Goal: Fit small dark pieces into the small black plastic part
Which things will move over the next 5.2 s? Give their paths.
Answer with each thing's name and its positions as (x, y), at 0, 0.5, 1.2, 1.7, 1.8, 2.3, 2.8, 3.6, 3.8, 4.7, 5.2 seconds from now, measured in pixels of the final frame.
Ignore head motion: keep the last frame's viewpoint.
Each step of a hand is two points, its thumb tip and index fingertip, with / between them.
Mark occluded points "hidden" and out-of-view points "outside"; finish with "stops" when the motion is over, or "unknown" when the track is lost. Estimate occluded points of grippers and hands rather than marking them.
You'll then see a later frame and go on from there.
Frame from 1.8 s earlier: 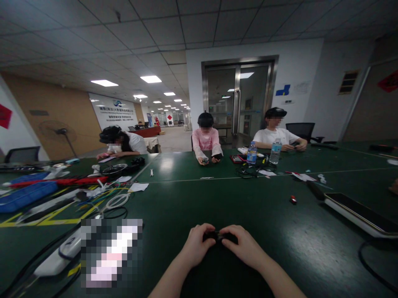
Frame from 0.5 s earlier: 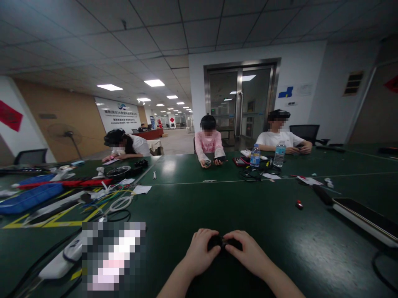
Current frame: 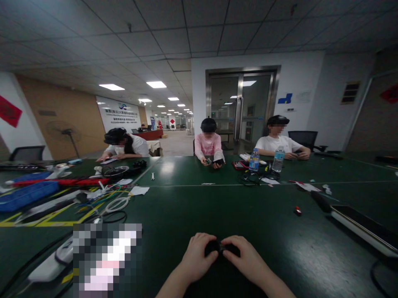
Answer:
small dark metallic piece: (221, 247) (222, 246) (222, 246) (222, 246) (222, 246) (222, 246) (222, 247) (223, 246) (221, 246) (222, 245) (227, 233)
right hand: (225, 252)/(221, 245) (225, 252)/(221, 245) (225, 251)/(221, 245) (225, 252)/(221, 245) (225, 251)/(221, 245) (225, 252)/(221, 244) (225, 252)/(221, 245) (224, 251)/(221, 245) (224, 252)/(221, 245) (225, 250)/(221, 246) (228, 238)/(225, 231)

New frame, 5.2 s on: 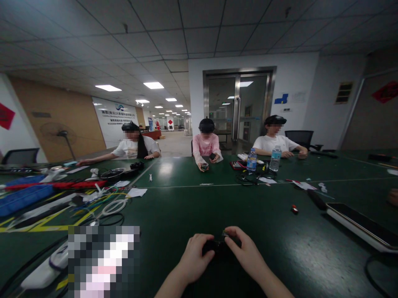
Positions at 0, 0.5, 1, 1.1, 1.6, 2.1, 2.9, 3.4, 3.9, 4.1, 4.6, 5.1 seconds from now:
small dark metallic piece: (225, 233) (236, 222) (244, 218) (246, 217) (247, 217) (225, 233) (219, 246) stops
right hand: (226, 238)/(223, 231) (238, 222)/(236, 220) (246, 218)/(245, 218) (247, 218)/(247, 217) (249, 218)/(245, 218) (227, 237)/(223, 230) (223, 254)/(217, 249) (226, 257)/(219, 249) (226, 258)/(220, 251) (225, 256)/(219, 245) (226, 258)/(220, 239) (226, 258)/(219, 240)

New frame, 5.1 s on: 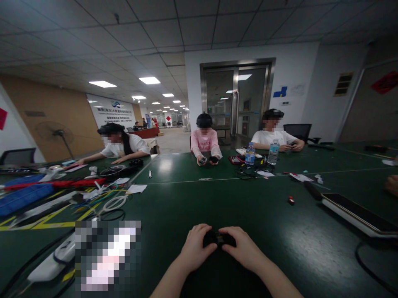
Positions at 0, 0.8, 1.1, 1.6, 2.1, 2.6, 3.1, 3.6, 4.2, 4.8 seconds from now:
small dark metallic piece: (220, 238) (219, 238) (219, 238) (219, 238) (219, 239) (219, 239) (240, 211) (247, 209) (219, 232) (219, 240)
right hand: (225, 247)/(218, 232) (224, 248)/(217, 233) (223, 247)/(217, 236) (222, 245)/(217, 237) (222, 246)/(217, 239) (222, 247)/(218, 240) (242, 211)/(240, 208) (247, 210)/(246, 209) (220, 238)/(217, 231) (222, 247)/(216, 240)

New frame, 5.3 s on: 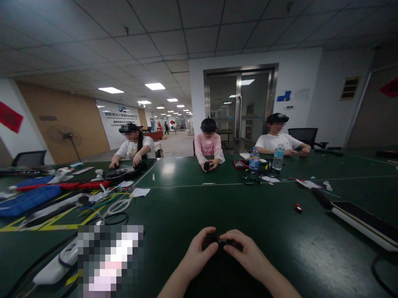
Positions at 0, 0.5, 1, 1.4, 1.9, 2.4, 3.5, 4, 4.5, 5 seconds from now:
left hand: (217, 246)/(216, 231) (220, 245)/(219, 233) (220, 244)/(219, 234) (220, 244)/(222, 240) (220, 245)/(219, 231) (219, 245)/(218, 230) (222, 253)/(220, 237) (223, 255)/(221, 239) (224, 256)/(222, 239) (224, 258)/(222, 240)
right hand: (225, 247)/(219, 239) (226, 245)/(219, 237) (227, 245)/(220, 236) (227, 245)/(223, 230) (226, 244)/(221, 239) (227, 246)/(222, 226) (226, 247)/(220, 236) (225, 245)/(220, 239) (227, 252)/(221, 244) (228, 253)/(222, 246)

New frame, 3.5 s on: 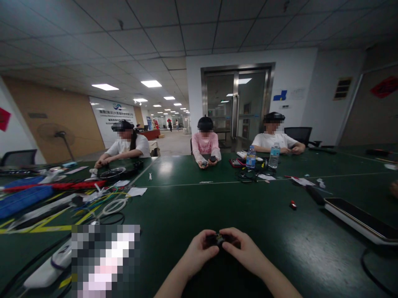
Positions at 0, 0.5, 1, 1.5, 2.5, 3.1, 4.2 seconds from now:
small dark metallic piece: (220, 238) (220, 240) (221, 243) (222, 244) (223, 235) (248, 212) (221, 238)
right hand: (224, 245)/(218, 234) (223, 243)/(217, 237) (225, 249)/(218, 242) (226, 250)/(220, 243) (224, 236)/(220, 230) (248, 215)/(249, 211) (224, 245)/(218, 239)

